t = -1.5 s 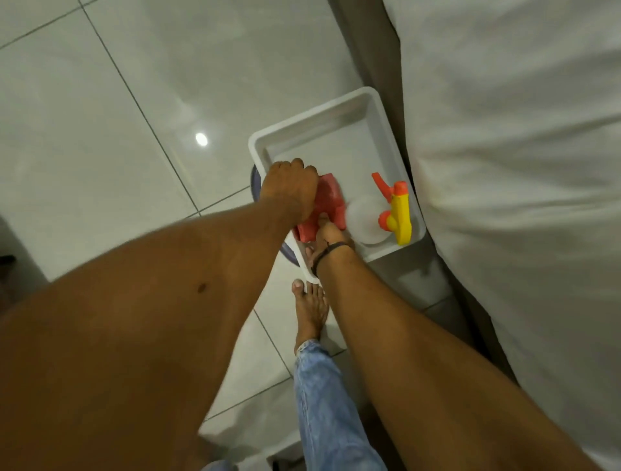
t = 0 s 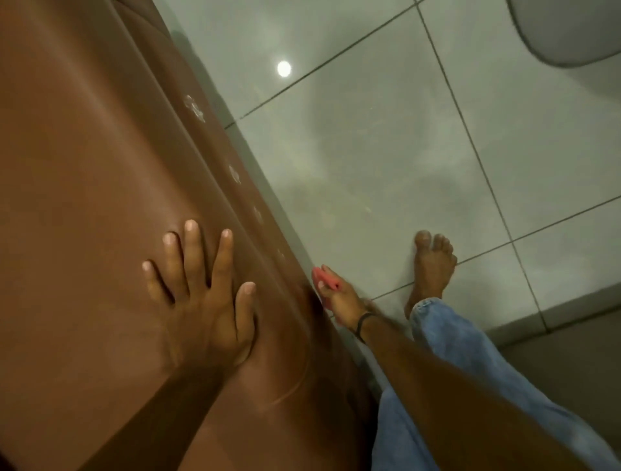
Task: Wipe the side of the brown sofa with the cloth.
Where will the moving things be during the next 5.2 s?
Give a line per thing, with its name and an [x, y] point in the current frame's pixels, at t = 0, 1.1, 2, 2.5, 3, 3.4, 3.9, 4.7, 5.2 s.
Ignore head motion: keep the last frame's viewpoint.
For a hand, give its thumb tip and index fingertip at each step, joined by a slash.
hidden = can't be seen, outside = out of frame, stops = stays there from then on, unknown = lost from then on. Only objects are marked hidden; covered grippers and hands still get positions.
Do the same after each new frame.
red cloth: [326, 280] [327, 352] [286, 243] [260, 194] [239, 156] [255, 176] [231, 144] [154, 48] [139, 10]
left hand: [245, 280]/[217, 232] [246, 277]/[217, 230] [245, 283]/[215, 234] [146, 142]/[103, 86] [158, 154]/[118, 103] [161, 160]/[120, 106] [115, 105]/[69, 36] [85, 31]/outside [92, 38]/outside
right hand: [314, 284]/[316, 268] [321, 336]/[307, 324] [281, 245]/[276, 228] [249, 194]/[254, 182] [229, 154]/[234, 144] [242, 172]/[247, 161] [217, 133]/[222, 124] [140, 47]/[136, 27] [126, 10]/[120, 0]

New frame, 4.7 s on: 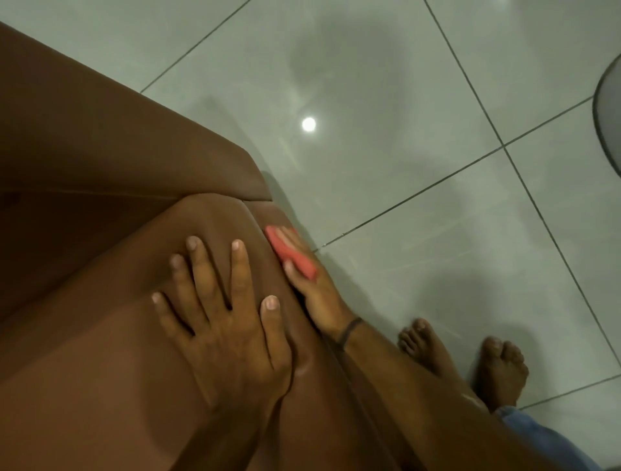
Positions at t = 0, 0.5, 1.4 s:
red cloth: [290, 253] [272, 212] [405, 417]
left hand: [265, 296]/[227, 245] [266, 294]/[231, 246] outside/[340, 443]
right hand: [281, 259]/[271, 230] [264, 218]/[254, 202] [393, 424]/[374, 389]

